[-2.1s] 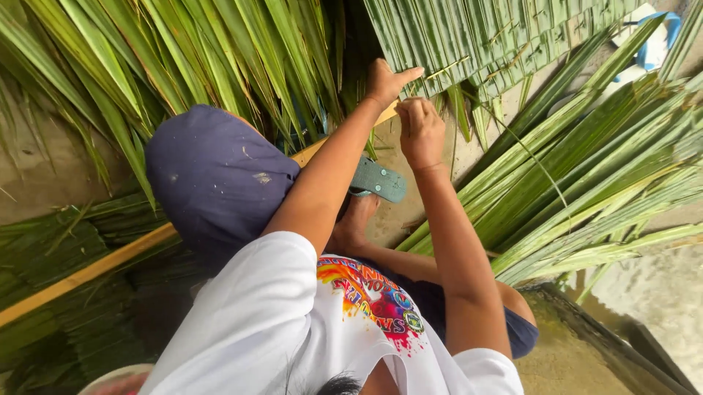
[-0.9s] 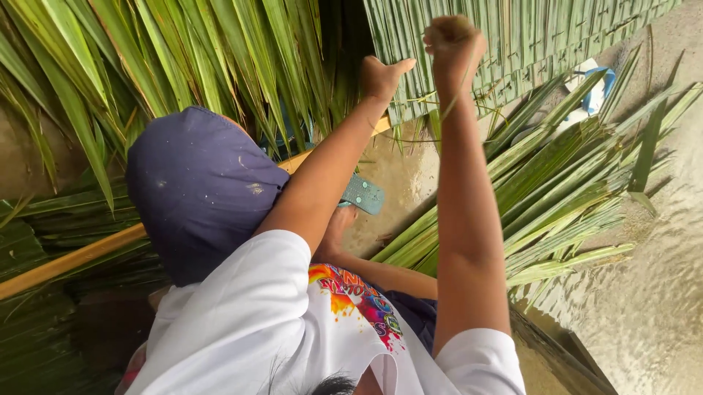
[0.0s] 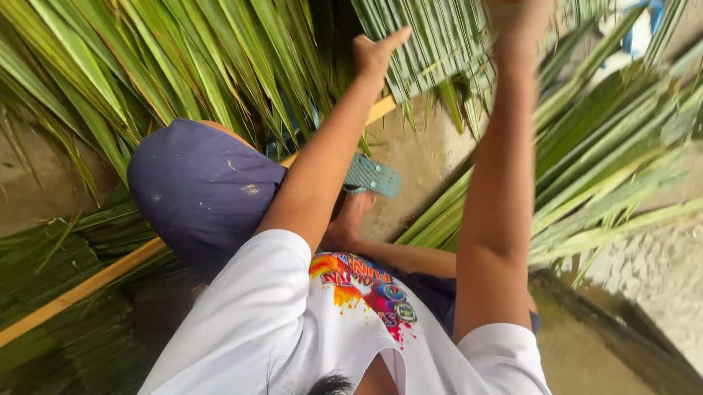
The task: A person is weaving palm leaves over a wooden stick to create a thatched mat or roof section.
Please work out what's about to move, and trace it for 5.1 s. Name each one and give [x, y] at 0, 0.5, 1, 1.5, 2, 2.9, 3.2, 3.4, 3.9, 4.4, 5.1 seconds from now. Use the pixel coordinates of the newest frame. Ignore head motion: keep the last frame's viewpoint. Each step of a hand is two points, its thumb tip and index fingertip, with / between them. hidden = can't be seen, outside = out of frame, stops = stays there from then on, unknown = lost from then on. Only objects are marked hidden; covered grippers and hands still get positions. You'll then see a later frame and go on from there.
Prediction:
woven palm leaf panel: [434, 38] [441, 46] [420, 56] [412, 46] [396, 47] [397, 47] [393, 51] [395, 46] [407, 32] [412, 9] [405, 44]
long flat wooden stick: [154, 246] [168, 247] [160, 253] [159, 260] [158, 276] [163, 272] [162, 278] [172, 270] [378, 108] [391, 98] [387, 100]
thin stitching strip: [427, 76] [436, 64] [408, 100] [444, 97] [437, 100] [448, 147] [452, 148] [506, 157] stops
dark green flip-flop: [370, 176] [370, 176] [370, 176] [370, 176] [370, 176] [370, 176] [370, 176] [370, 176] [348, 162] [332, 179] [322, 191]
left hand: [406, 32]/[377, 48] [413, 56]/[384, 70] [407, 58]/[380, 73] [403, 63]/[380, 81] [395, 70]/[372, 88] [400, 70]/[373, 89] [397, 69]/[369, 84] [402, 66]/[374, 84] [384, 77]/[368, 109] [389, 83]/[375, 98] [382, 81]/[370, 92]
right hand: [492, 7]/[502, 1] [405, 94]/[417, 77] [378, 134]/[379, 133] [430, 87]/[402, 121] [432, 82]/[407, 102] [414, 116]/[384, 145] [411, 131]/[380, 159] [368, 143]/[384, 128] [344, 187]/[350, 142] [330, 182]/[337, 166] [327, 200]/[327, 175]

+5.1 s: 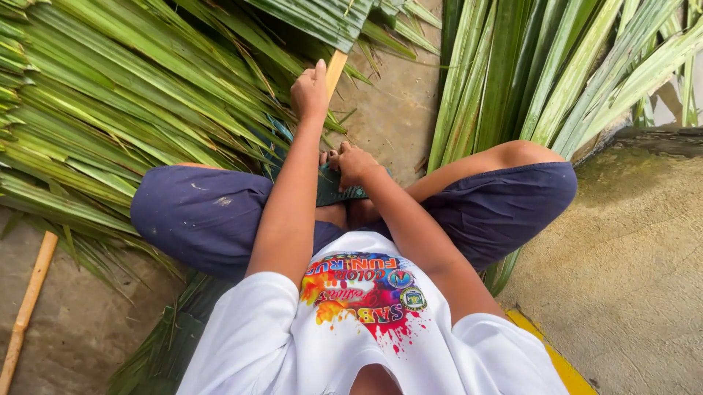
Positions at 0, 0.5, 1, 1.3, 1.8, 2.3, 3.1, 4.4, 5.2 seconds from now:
woven palm leaf panel: [324, 15] [322, 5] outside stops
long flat wooden stick: [333, 75] [344, 85] [221, 291] stops
dark green flip-flop: [335, 187] [358, 189] [364, 184] [350, 174] [353, 167] stops
pair of long green palm leaves: hidden hidden hidden [545, 34] [580, 1] [370, 6] [329, 77] [329, 58] [335, 70]
left hand: [318, 62]/[322, 78] [329, 72]/[328, 76] [397, 184]/[393, 154] [382, 191]/[390, 163] [384, 180]/[388, 155] [364, 91]/[372, 81] [298, 69]/[290, 66] [318, 49]/[300, 37] [311, 64]/[297, 64]
right hand: [345, 191]/[334, 170] [500, 79]/[515, 67] [496, 68]/[541, 53] [528, 56]/[532, 55] outside [380, 16]/[378, 7] [360, 74]/[360, 62] [346, 67]/[352, 58] [364, 80]/[371, 78]

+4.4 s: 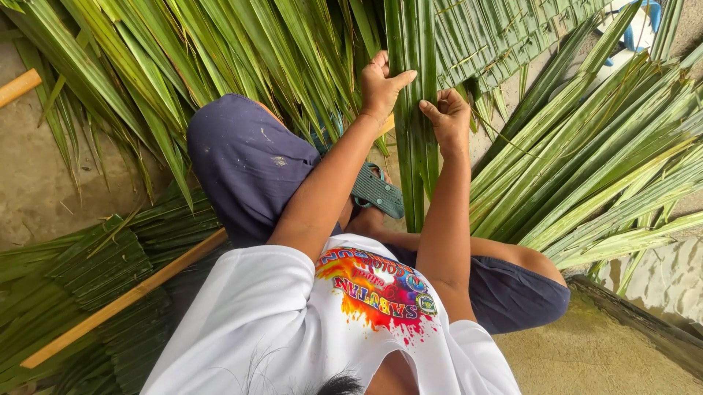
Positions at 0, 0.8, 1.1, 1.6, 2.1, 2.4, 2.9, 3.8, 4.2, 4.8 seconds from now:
woven palm leaf panel: [494, 33] [494, 33] [494, 33] [494, 33] [461, 26] [459, 28] [463, 22] [468, 33] [473, 44] [476, 62]
pair of long green palm leaves: [414, 88] [401, 98] [401, 100] [400, 94] [399, 97] [399, 98] [400, 98] [403, 99] [404, 106] [402, 114]
left hand: [410, 75]/[402, 56] [387, 81]/[374, 72] [389, 82]/[376, 72] [390, 71]/[360, 63] [400, 88]/[375, 90] [398, 87]/[373, 92] [401, 89]/[375, 93] [404, 89]/[378, 94] [405, 89]/[378, 96] [398, 93]/[372, 102]
right hand: [422, 104]/[433, 100] [418, 120]/[423, 122] [419, 121]/[426, 128] [411, 112]/[419, 114] [409, 114]/[419, 114] [407, 114]/[417, 117] [409, 115]/[424, 119] [410, 115]/[417, 116] [422, 112]/[434, 109] [396, 133]/[415, 125]

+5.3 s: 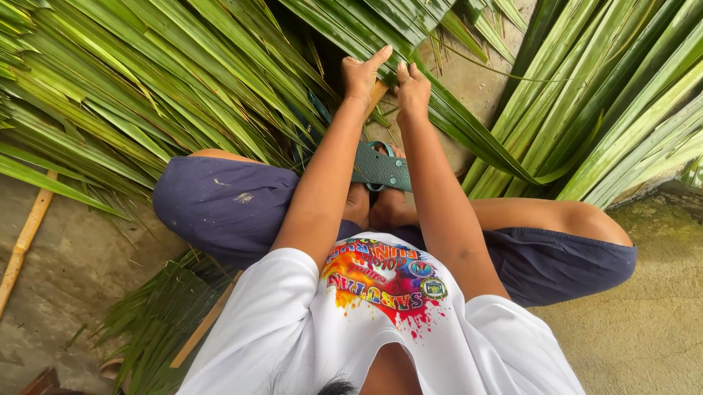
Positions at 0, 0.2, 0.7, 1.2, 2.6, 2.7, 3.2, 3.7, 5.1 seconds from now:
woven palm leaf panel: [406, 15] [404, 13] [407, 7] outside [383, 7] [385, 4] [385, 5] [383, 7] [389, 3]
long flat wooden stick: [233, 285] [233, 285] [237, 271] [242, 264] [243, 269] [243, 270] [245, 269] [244, 267] [239, 272]
pair of long green palm leaves: [393, 64] [390, 61] [375, 48] [358, 26] [350, 22] [351, 19] stops
left hand: [387, 46]/[361, 68] [386, 47]/[361, 68] [387, 44]/[386, 88] outside [385, 29]/[370, 60] [384, 29]/[368, 60] [384, 27]/[371, 61] [385, 27]/[372, 61] [393, 27]/[380, 56]
right hand: [402, 63]/[411, 63] [401, 56]/[405, 62] [403, 47]/[404, 52] [402, 43]/[402, 46] [424, 41]/[412, 39] [420, 53]/[411, 57] [405, 69]/[402, 62] [406, 65]/[401, 60] [411, 30]/[414, 29]

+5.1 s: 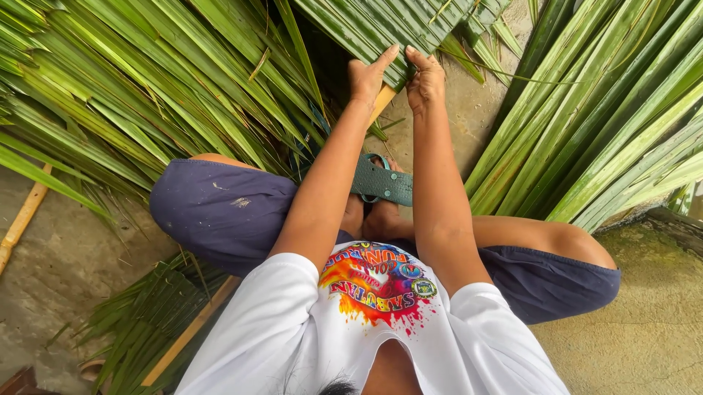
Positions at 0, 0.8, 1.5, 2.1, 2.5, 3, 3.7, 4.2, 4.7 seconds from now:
woven palm leaf panel: [390, 24] [394, 18] [389, 3] [404, 15] [419, 15] [419, 12] stops
long flat wooden stick: [231, 285] [228, 283] [212, 288] [224, 287] [230, 280] stops
thin stitching strip: [516, 77] [516, 77] [481, 55] [490, 123] [531, 38] [583, 60] [530, 183] [484, 175] [506, 169]
pair of long green palm leaves: [357, 35] [355, 29] [341, 27] [350, 36] [364, 35] [362, 35] [362, 34] [362, 35] [360, 28]
left hand: [393, 47]/[380, 74] [396, 43]/[385, 69] [398, 48]/[379, 76] [400, 49]/[382, 71] [401, 47]/[391, 66] [402, 46]/[391, 69] [402, 48]/[391, 67] [401, 47]/[390, 68] [402, 44]/[388, 61]
right hand: [410, 50]/[413, 49] [408, 49]/[410, 49] outside outside [425, 49]/[433, 50] [422, 45]/[424, 52] [419, 52]/[415, 54] [412, 46]/[412, 47] [437, 51]/[438, 50]

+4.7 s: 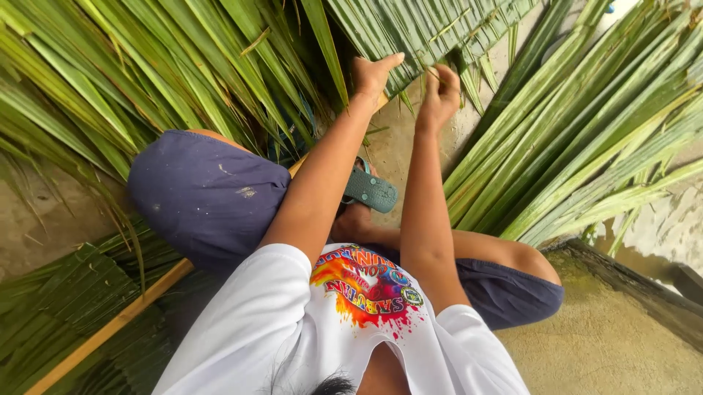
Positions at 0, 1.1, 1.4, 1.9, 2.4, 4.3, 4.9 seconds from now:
woven palm leaf panel: [417, 27] [407, 28] [405, 29] [408, 30] [410, 31] outside outside
long flat wooden stick: [182, 268] [166, 269] [165, 271] [166, 270] [166, 271] [204, 253] [186, 258]
thin stitching strip: [483, 189] [515, 197] [531, 184] [528, 184] [530, 186] [437, 86] outside
pair of long green palm leaves: [362, 31] [351, 25] [351, 26] [353, 28] [354, 27] [364, 18] outside
left hand: [398, 56]/[383, 69] [391, 53]/[378, 64] [391, 55]/[380, 65] [394, 57]/[386, 62] [394, 59]/[384, 66] [399, 44]/[371, 49] [387, 20]/[363, 30]
right hand: [430, 71]/[430, 70] [395, 63]/[394, 73] [397, 61]/[393, 75] [397, 64]/[396, 80] [394, 65]/[390, 78] outside/[695, 54] [394, 2]/outside

